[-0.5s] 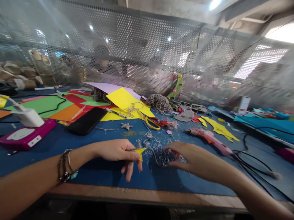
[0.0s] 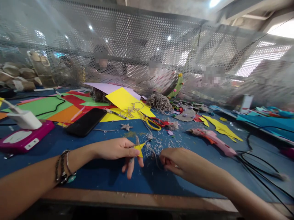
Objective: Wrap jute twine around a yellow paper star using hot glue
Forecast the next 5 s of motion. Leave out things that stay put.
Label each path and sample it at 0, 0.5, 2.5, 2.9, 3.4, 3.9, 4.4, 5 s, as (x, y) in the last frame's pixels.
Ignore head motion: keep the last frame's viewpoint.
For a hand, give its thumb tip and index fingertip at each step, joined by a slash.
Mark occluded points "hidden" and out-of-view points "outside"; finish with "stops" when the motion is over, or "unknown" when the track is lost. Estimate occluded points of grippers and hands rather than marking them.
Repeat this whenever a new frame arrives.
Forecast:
yellow paper star: (138, 149) (139, 148) (140, 156) (143, 162) (142, 159) (141, 159) (141, 158) (143, 155)
yellow-handled scissors: (150, 123) (150, 123) (150, 123) (150, 123) (150, 123) (150, 117) (155, 112) (144, 129)
red-handled scissors: (160, 123) (160, 123) (160, 123) (160, 123) (160, 123) (156, 117) (154, 122) (151, 129)
small red paper piece: hidden hidden (192, 98) (208, 106) hidden hidden hidden hidden
left hand: (145, 150)/(143, 169) (143, 151)/(143, 169) (147, 160)/(144, 179) (149, 167)/(145, 190) (148, 164)/(145, 184) (147, 163)/(143, 181) (147, 163)/(145, 182) (149, 160)/(146, 173)
right hand: (166, 163)/(166, 169) (163, 122)/(163, 120) (198, 96)/(199, 96) (208, 100)/(207, 99) (163, 107)/(163, 106) (154, 119)/(153, 117) (157, 116)/(158, 114) (149, 132)/(151, 127)

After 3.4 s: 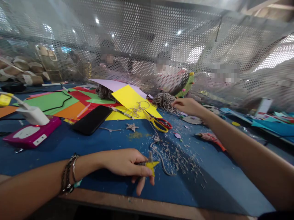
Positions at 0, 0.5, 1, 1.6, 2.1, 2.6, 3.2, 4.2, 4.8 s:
yellow paper star: (151, 166) (150, 166) (149, 164) (152, 162) (151, 168) (149, 160) (145, 149) (142, 141) (142, 141)
yellow-handled scissors: (158, 123) (158, 119) (164, 114) (151, 131) stops
red-handled scissors: (165, 123) (164, 118) (161, 124) (158, 131) (157, 128) (157, 129) (160, 130) stops
yellow paper sheet: (129, 98) (129, 98) (129, 98) (129, 98) (129, 98) (129, 98) (131, 98) (134, 91) (135, 97)
left hand: (157, 172)/(154, 193) (156, 171)/(151, 189) (157, 171)/(154, 191) (159, 168)/(154, 181) (156, 171)/(150, 186) (153, 166)/(134, 165) (149, 145)/(148, 170) (144, 146)/(144, 150) (146, 143)/(142, 149)
right hand: (172, 108)/(172, 106) (161, 120)/(160, 118) (165, 118)/(166, 116) (156, 134)/(158, 129) (156, 132)/(158, 131) (157, 132)/(158, 132) (142, 111)/(143, 108) (145, 97)/(143, 94) (164, 153)/(162, 151)

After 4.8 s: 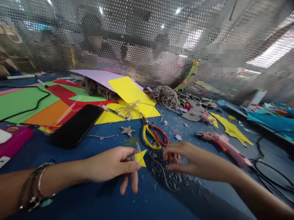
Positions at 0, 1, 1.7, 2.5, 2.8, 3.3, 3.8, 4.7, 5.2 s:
yellow paper star: (139, 158) (139, 149) (135, 142) (125, 166) (124, 171) (124, 175) stops
short piece of jute twine: (164, 175) (159, 166) (162, 141) (164, 123) (170, 118) (144, 161) (133, 167) (132, 167) (130, 167)
left hand: (145, 163)/(140, 168) (143, 151)/(137, 160) (141, 149)/(133, 153) (128, 174)/(121, 158) (125, 180)/(122, 166) (122, 180)/(124, 168) (120, 176)/(124, 173) (122, 175)/(124, 173) (123, 176)/(123, 175)
right hand: (166, 169)/(163, 163) (163, 175)/(163, 180) (164, 138)/(161, 136) (165, 125)/(167, 128) (173, 121)/(174, 126) (145, 157)/(144, 159) (137, 163)/(135, 168) (137, 166)/(134, 167) (137, 167)/(135, 168)

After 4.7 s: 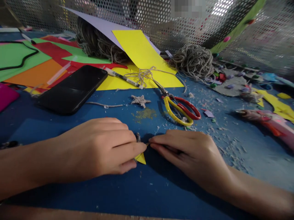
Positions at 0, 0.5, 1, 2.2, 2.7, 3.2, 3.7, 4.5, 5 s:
yellow paper star: (140, 156) (141, 155) (139, 154) (139, 154) (152, 149) (165, 143) (163, 126) (167, 130) (170, 130)
short piece of jute twine: (147, 144) (146, 145) (147, 143) (152, 143) (171, 146) (185, 141) (173, 119) (180, 122) (181, 123)
left hand: (137, 155)/(139, 151) (140, 157)/(137, 153) (139, 154)/(137, 153) (137, 161)/(129, 146) (147, 147)/(145, 146) (170, 141)/(162, 144) (166, 123)/(159, 132) (177, 126)/(161, 135) (185, 129)/(161, 135)
right hand: (157, 144)/(152, 145) (158, 146)/(153, 147) (159, 141)/(154, 144) (163, 143)/(153, 136) (184, 134)/(178, 138) (206, 132)/(191, 134) (183, 127)/(173, 132) (188, 114)/(185, 120) (184, 116)/(185, 123)

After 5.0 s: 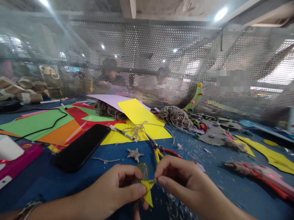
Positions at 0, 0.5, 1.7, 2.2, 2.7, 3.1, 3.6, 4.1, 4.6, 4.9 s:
yellow paper star: (147, 188) (143, 179) (148, 208) (146, 197) (143, 188) (140, 184) (146, 207) (146, 200) (140, 184) (142, 196)
short piece of jute twine: (153, 182) (151, 173) (157, 199) (152, 190) (150, 179) (149, 184) (155, 197) (152, 193) (148, 186) (149, 195)
left hand: (152, 187)/(143, 194) (146, 176)/(139, 185) (153, 207)/(147, 218) (149, 195)/(147, 204) (146, 185)/(141, 194) (143, 183)/(136, 192) (147, 204)/(143, 217) (147, 196)/(143, 205) (143, 183)/(135, 193) (146, 195)/(138, 205)
right hand: (154, 175)/(158, 181) (154, 179)/(152, 179) (155, 191)/(165, 204) (155, 190)/(154, 204) (153, 195)/(151, 207) (158, 200)/(154, 205) (159, 189)/(158, 193) (153, 188)/(156, 200) (155, 207)/(157, 211) (161, 205)/(161, 212)

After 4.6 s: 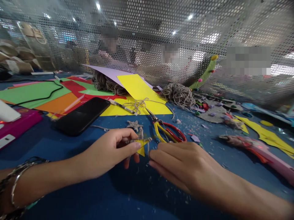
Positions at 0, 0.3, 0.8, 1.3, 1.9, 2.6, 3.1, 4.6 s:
yellow paper star: (141, 145) (142, 155) (145, 163) (144, 154) (141, 149) (145, 169) (143, 152) (145, 161)
short piece of jute twine: (148, 147) (149, 153) (151, 157) (152, 150) (149, 149) (151, 163) (153, 148) (154, 156)
left hand: (143, 144)/(136, 152) (146, 153)/(138, 161) (146, 160)/(143, 170) (147, 152)/(142, 160) (142, 149)/(135, 156) (147, 168)/(143, 177) (146, 151)/(138, 159) (149, 158)/(140, 166)
right hand: (154, 162)/(155, 166) (160, 160)/(159, 166) (156, 152)/(155, 156) (154, 154)/(156, 162) (156, 162)/(155, 165) (156, 157)/(153, 159) (155, 155)/(151, 160) (152, 160)/(152, 164)

